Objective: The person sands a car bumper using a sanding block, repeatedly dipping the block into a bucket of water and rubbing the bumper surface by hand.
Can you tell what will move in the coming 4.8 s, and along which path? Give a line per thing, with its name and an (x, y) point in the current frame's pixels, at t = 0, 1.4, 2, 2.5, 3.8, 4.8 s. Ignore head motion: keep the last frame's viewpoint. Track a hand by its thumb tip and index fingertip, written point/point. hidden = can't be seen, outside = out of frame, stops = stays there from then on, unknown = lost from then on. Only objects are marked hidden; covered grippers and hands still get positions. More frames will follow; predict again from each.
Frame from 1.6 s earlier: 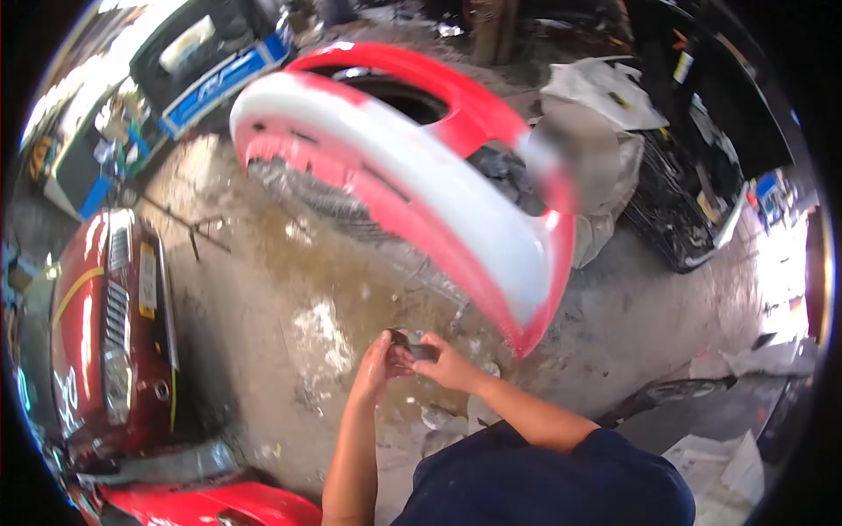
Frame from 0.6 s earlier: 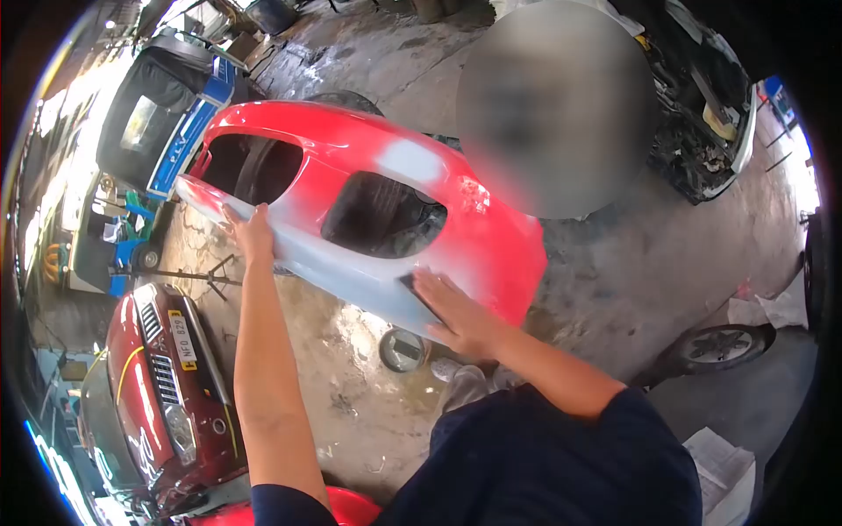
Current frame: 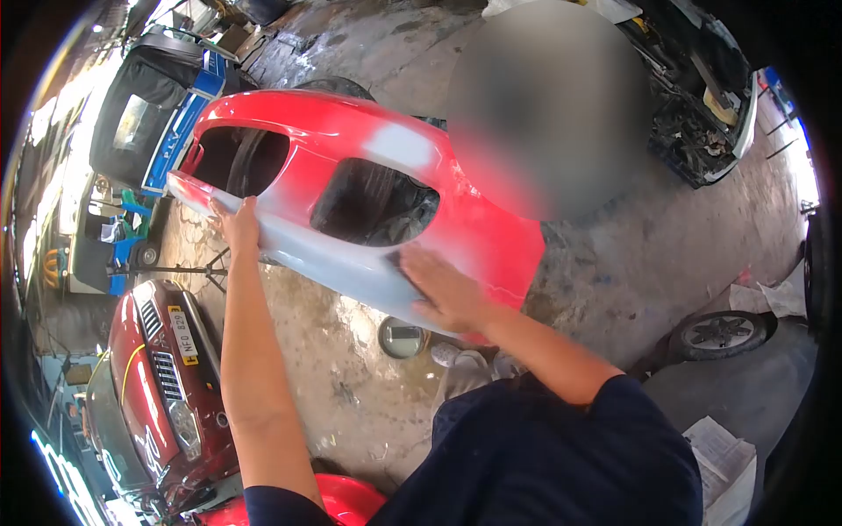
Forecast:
dark sanding block: (407, 264) (424, 261) (419, 260) (417, 252) (419, 270) (439, 278)
right hand: (411, 306)/(403, 258) (430, 298)/(419, 256) (414, 293)/(418, 251) (408, 284)/(418, 244) (418, 316)/(408, 275) (429, 327)/(427, 286)

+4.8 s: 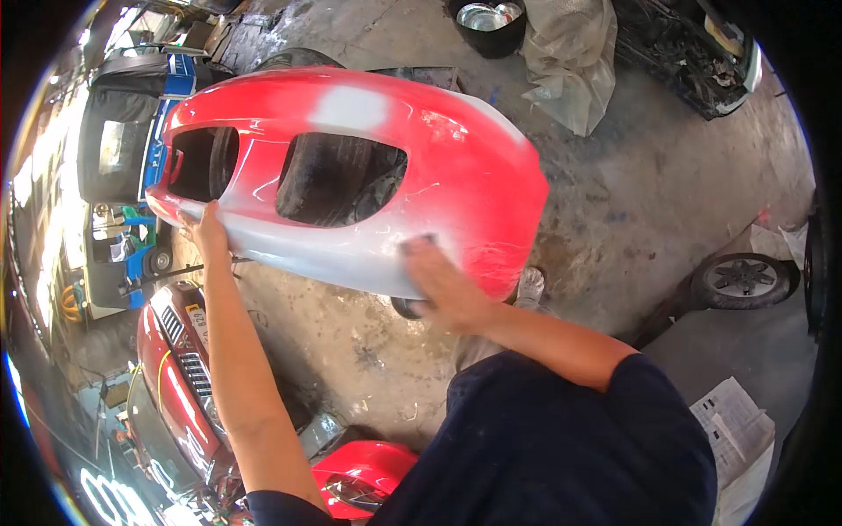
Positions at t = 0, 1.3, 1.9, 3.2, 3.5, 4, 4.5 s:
dark sanding block: (418, 247) (387, 254) (443, 260) (411, 274) (454, 281) (455, 255) (396, 247)
left hand: (216, 197)/(187, 212) (342, 230)/(331, 230) stops
right hand: (415, 303)/(405, 258) (354, 292)/(372, 254) (410, 287)/(438, 252) (379, 308)/(393, 275) (431, 296)/(448, 265) (442, 273)/(448, 248) (383, 282)/(382, 252)

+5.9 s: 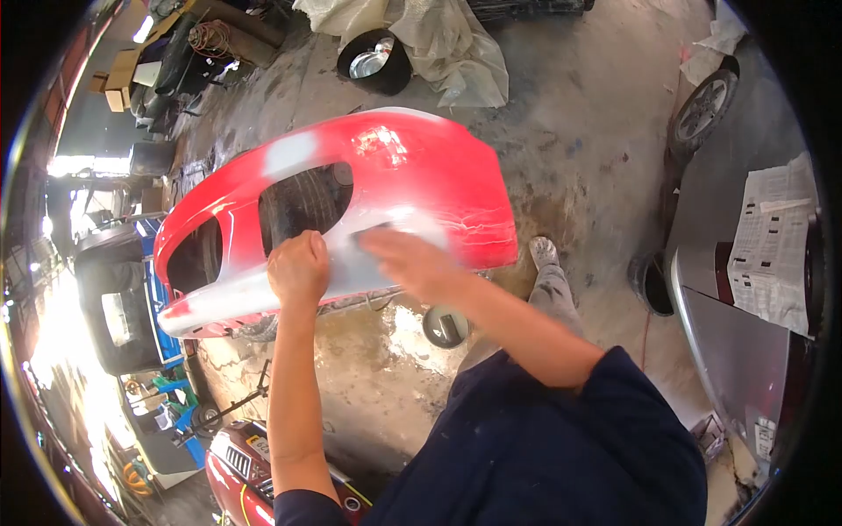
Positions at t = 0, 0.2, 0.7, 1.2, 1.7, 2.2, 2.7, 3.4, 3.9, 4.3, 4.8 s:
dark sanding block: (371, 235) (417, 229) (392, 233) (466, 231) (576, 132) (564, 123) (376, 200) (282, 260) (259, 274) (215, 285) (252, 279)
left hand: (315, 235)/(312, 245) (318, 233)/(315, 243) (318, 235)/(316, 244) (342, 246)/(335, 228) (455, 261)/(432, 229) (496, 240)/(465, 222) (269, 264)/(234, 281) (260, 295)/(258, 314) (273, 295)/(259, 314) (265, 303)/(262, 316) (276, 300)/(264, 312)
right hand: (383, 264)/(369, 241) (420, 256)/(408, 231) (399, 269)/(386, 245) (475, 245)/(465, 226) (584, 135)/(573, 127) (574, 122)/(559, 119) (395, 211)/(366, 203) (315, 266)/(284, 259) (296, 280)/(257, 269) (235, 303)/(212, 281) (283, 293)/(251, 275)

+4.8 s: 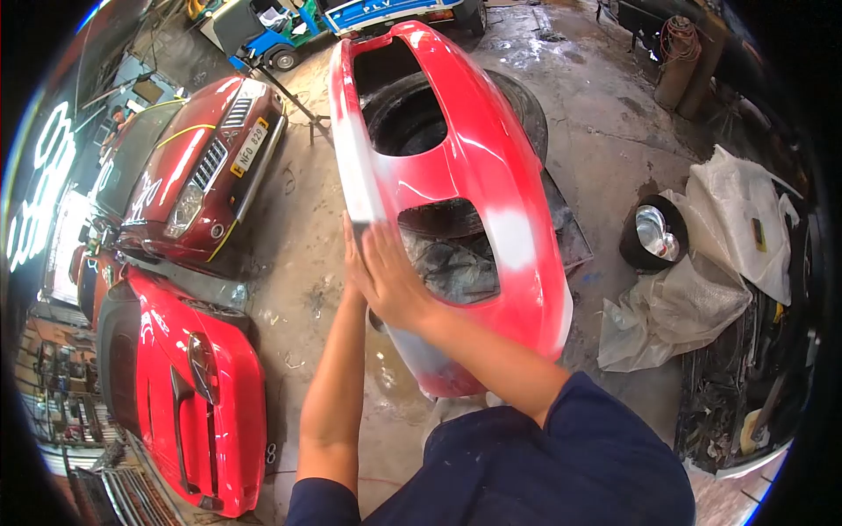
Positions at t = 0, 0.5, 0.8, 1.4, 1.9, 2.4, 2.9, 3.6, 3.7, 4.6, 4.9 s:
dark sanding block: (364, 237) (368, 186) (425, 284) (399, 268) (446, 321) (458, 329) (449, 316) (415, 313) (396, 272) (392, 187) (363, 118)
left hand: (361, 233)/(352, 212) (368, 232)/(352, 212) (407, 286)/(403, 254) (408, 295)/(406, 253) (474, 335)/(441, 308) (489, 336)/(452, 323) (483, 319)/(450, 303) (446, 313)/(410, 299) (431, 278)/(394, 263) (416, 226)/(397, 193) (378, 132)/(366, 110)
right hand: (353, 280)/(368, 234) (364, 208)/(371, 184) (447, 276)/(424, 274) (462, 338)/(469, 313) (488, 336)/(488, 302) (489, 330)/(487, 305) (483, 329)/(482, 303) (489, 334)/(486, 308) stops

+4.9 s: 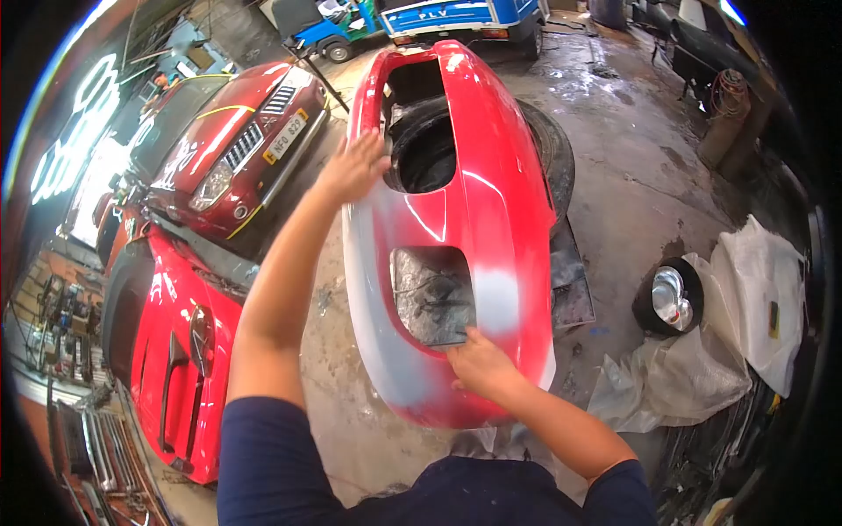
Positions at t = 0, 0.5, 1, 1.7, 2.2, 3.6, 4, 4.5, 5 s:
dark sanding block: (374, 146) (378, 152) (395, 342) (374, 229) (387, 406) (346, 217) (348, 207) (345, 213) (351, 215)
left hand: (386, 164)/(379, 137) (384, 167)/(384, 143) (410, 374)/(403, 338) (392, 258)/(382, 225) (412, 421)/(391, 398) (341, 193)/(354, 189) (341, 193)/(352, 189) (341, 201)/(356, 193) (344, 199)/(361, 196)
right hand: (458, 383)/(462, 363) (458, 384)/(463, 361) (457, 386)/(463, 362) (459, 390)/(465, 362) (443, 392)/(429, 354) (344, 248)/(355, 209) (344, 232)/(353, 196) (340, 242)/(348, 202) (343, 252)/(357, 211)

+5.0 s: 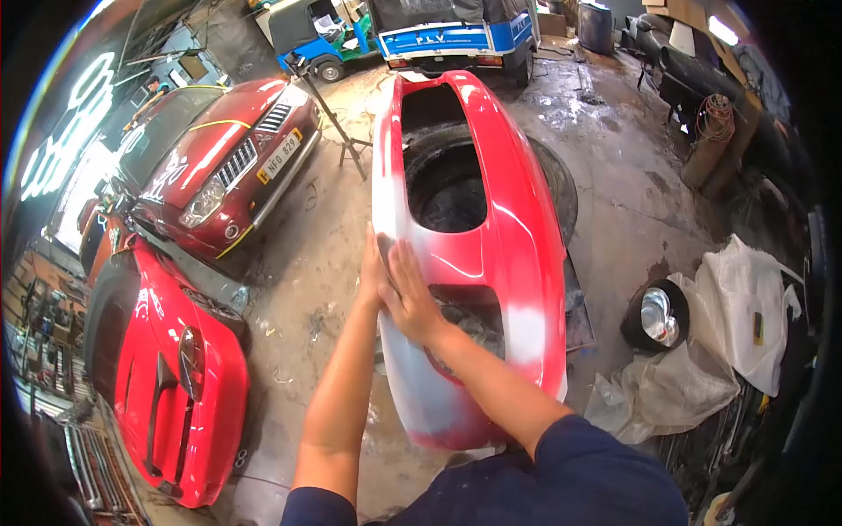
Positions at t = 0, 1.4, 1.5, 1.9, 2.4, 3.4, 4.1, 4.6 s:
dark sanding block: (389, 251) (405, 220) (406, 215) (449, 247) (419, 252) (390, 206) (392, 215) (414, 323)
left hand: (371, 232)/(385, 228) (376, 233)/(371, 223) (379, 231)/(374, 223) (388, 227)/(374, 222) (386, 228)/(374, 223) (381, 242)/(377, 225) (378, 247)/(378, 225) (378, 238)/(374, 224)
right hand: (381, 289)/(395, 248) (394, 244)/(411, 217) (394, 238)/(410, 209) (448, 271)/(447, 243) (418, 263)/(414, 241) (377, 241)/(387, 205) (365, 250)/(389, 212) (392, 366)/(405, 324)

